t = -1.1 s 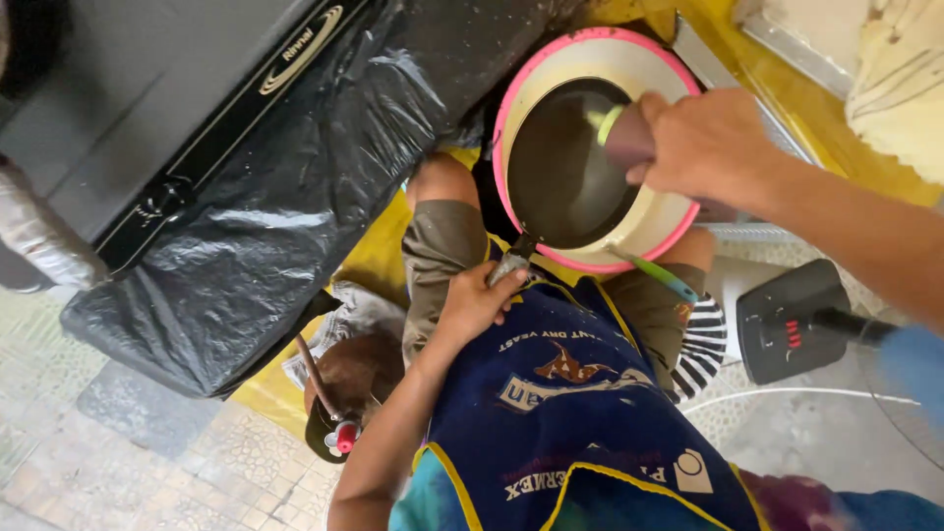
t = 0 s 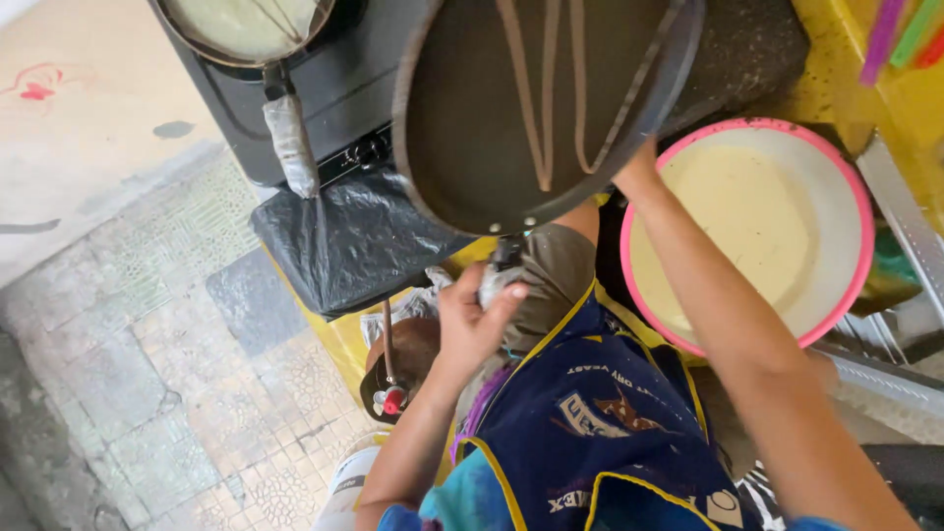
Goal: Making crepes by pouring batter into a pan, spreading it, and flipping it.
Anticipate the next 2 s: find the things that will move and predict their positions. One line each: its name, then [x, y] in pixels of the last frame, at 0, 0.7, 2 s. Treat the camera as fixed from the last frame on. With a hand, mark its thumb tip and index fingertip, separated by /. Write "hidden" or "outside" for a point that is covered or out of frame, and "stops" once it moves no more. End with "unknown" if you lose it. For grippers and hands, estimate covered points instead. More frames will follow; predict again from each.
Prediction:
small black crepe pan with wrapped handle: [543, 106] [715, 197] [749, 182]
ladle with green handle: hidden [800, 320] [888, 245]
left hand: [526, 290]/[506, 291] [613, 273]/[585, 274] [657, 259]/[655, 277]
right hand: [580, 136]/[611, 91] [836, 368]/[834, 367] [920, 380]/outside

